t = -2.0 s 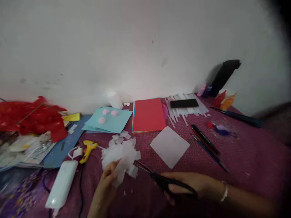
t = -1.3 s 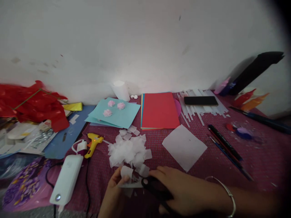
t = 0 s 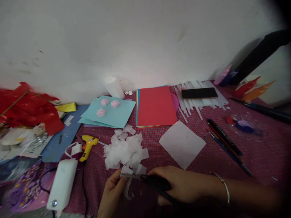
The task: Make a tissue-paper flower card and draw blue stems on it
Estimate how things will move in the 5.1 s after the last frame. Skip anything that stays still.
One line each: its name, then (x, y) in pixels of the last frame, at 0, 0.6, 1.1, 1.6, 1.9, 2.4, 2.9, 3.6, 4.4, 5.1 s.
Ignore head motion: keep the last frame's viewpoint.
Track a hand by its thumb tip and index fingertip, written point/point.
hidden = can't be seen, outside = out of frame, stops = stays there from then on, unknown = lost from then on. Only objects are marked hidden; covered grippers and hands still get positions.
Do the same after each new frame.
black-handled scissors: (151, 180) (149, 164) (146, 167) (144, 160) (145, 160) (145, 165) (140, 157) (144, 157) (187, 182) (228, 210)
narrow white tissue strip: (126, 176) (117, 170) (120, 163) (119, 160) (118, 158) (121, 156) (115, 151) (116, 139) hidden hidden
left hand: (129, 175)/(130, 178) (119, 165)/(119, 164) (124, 157)/(125, 158) (121, 157)/(124, 158) (117, 161)/(117, 163) (122, 156)/(121, 160) (116, 149)/(115, 153) (119, 145)/(120, 140) (142, 173)/(147, 175) (170, 135)/(168, 133)
right hand: (162, 209)/(150, 185) (152, 179)/(146, 172) (151, 186)/(144, 175) (144, 176)/(143, 168) (149, 173)/(143, 169) (149, 183)/(143, 173) (147, 162)/(138, 167) (153, 154)/(139, 170) (217, 198)/(186, 199) outside/(223, 210)

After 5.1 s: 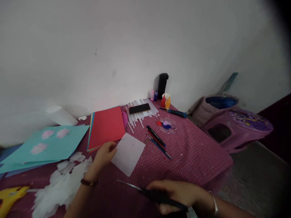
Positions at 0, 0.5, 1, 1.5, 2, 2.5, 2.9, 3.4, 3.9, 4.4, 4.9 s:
black-handled scissors: (152, 195) (160, 178) (162, 173) stops
white tissue sheet: (128, 153) (127, 154) (83, 209) (106, 210) (132, 212) outside outside (132, 209) (120, 206) (124, 211) (120, 196)
left hand: (117, 149)/(117, 147) (117, 152)/(112, 154) (65, 207)/(69, 190) outside/(113, 196) outside outside outside outside outside outside (103, 205)/(102, 193)
right hand: (161, 217)/(146, 197) (173, 187)/(158, 169) (174, 185)/(161, 170) outside/(118, 205) (143, 215)/(139, 215) outside (158, 213)/(153, 209) (153, 204)/(154, 207) (143, 207)/(139, 211) (148, 207)/(143, 212) (142, 190)/(143, 194)

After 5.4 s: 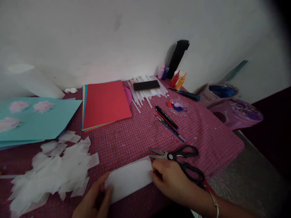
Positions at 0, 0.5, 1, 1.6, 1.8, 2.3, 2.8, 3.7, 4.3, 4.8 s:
black-handled scissors: (176, 158) (176, 158) (176, 158) (176, 158) (175, 157) (171, 155) (183, 162) (156, 195) (152, 198) (148, 212)
white tissue sheet: (130, 179) (130, 178) (130, 177) (135, 177) (133, 176) (75, 164) (85, 166) (89, 170) (92, 178) (92, 189)
right hand: (155, 173)/(156, 178) (153, 171)/(154, 173) (154, 172)/(146, 169) (168, 173)/(157, 167) (190, 173)/(178, 163) (195, 168)/(177, 156) (197, 191)/(180, 169) outside/(152, 214) outside outside

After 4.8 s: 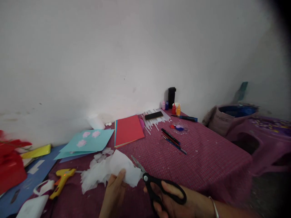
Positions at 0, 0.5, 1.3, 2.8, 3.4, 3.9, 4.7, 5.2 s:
black-handled scissors: (153, 183) (150, 184) (152, 177) (175, 167) stops
white tissue sheet: (124, 168) (129, 170) (142, 182) (132, 189) (130, 191) (129, 190) (157, 200) (158, 198)
left hand: (124, 170)/(121, 176) (131, 171)/(131, 172) (139, 180)/(141, 184) (124, 211)/outside outside/(125, 212) (125, 212)/(127, 207) outside (146, 206)/(146, 210)
right hand: (165, 182)/(148, 194) (160, 185)/(146, 192) (162, 180)/(146, 188) (149, 197)/(140, 189) (134, 203)/(134, 201) (132, 195)/(134, 197) (176, 200)/(174, 201) (171, 191)/(172, 191)

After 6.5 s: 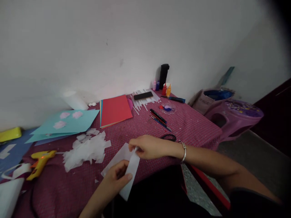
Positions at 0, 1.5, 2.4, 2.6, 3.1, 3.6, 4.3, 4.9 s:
black-handled scissors: (164, 138) hidden (126, 160) (125, 161) (125, 160) (126, 160) (125, 159) (106, 149)
white tissue sheet: (131, 173) (90, 148) (97, 150) (96, 148) (101, 149) (102, 149) (105, 149) (90, 155)
left hand: (132, 176)/(133, 172) (84, 147)/(80, 145) (97, 147)/(95, 146) (97, 147)/(94, 145) (107, 150)/(104, 148) (110, 152)/(110, 150) (114, 156)/(115, 151) (92, 160)/(96, 153)

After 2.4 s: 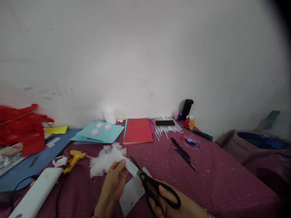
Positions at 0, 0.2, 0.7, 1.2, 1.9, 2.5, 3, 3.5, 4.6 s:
black-handled scissors: (150, 183) (148, 184) (148, 183) (149, 183) (148, 181) (133, 163) (130, 153) (134, 149) (130, 158)
white tissue sheet: (125, 162) (125, 161) (129, 163) (130, 163) (133, 164) (118, 165) (110, 161) (106, 157) (110, 167)
left hand: (126, 160)/(124, 159) (127, 160)/(124, 157) (134, 165)/(130, 163) (137, 168)/(135, 166) (140, 174)/(139, 169) (119, 171)/(122, 166) (116, 158)/(112, 151) (112, 152)/(112, 157) (115, 161)/(111, 174)
right hand: (160, 188)/(147, 191) (160, 190)/(146, 191) (158, 187)/(145, 191) (159, 185)/(146, 192) (156, 180)/(145, 194) (141, 160)/(131, 173) (138, 149)/(127, 163) (141, 148)/(135, 159) (133, 169)/(129, 164)

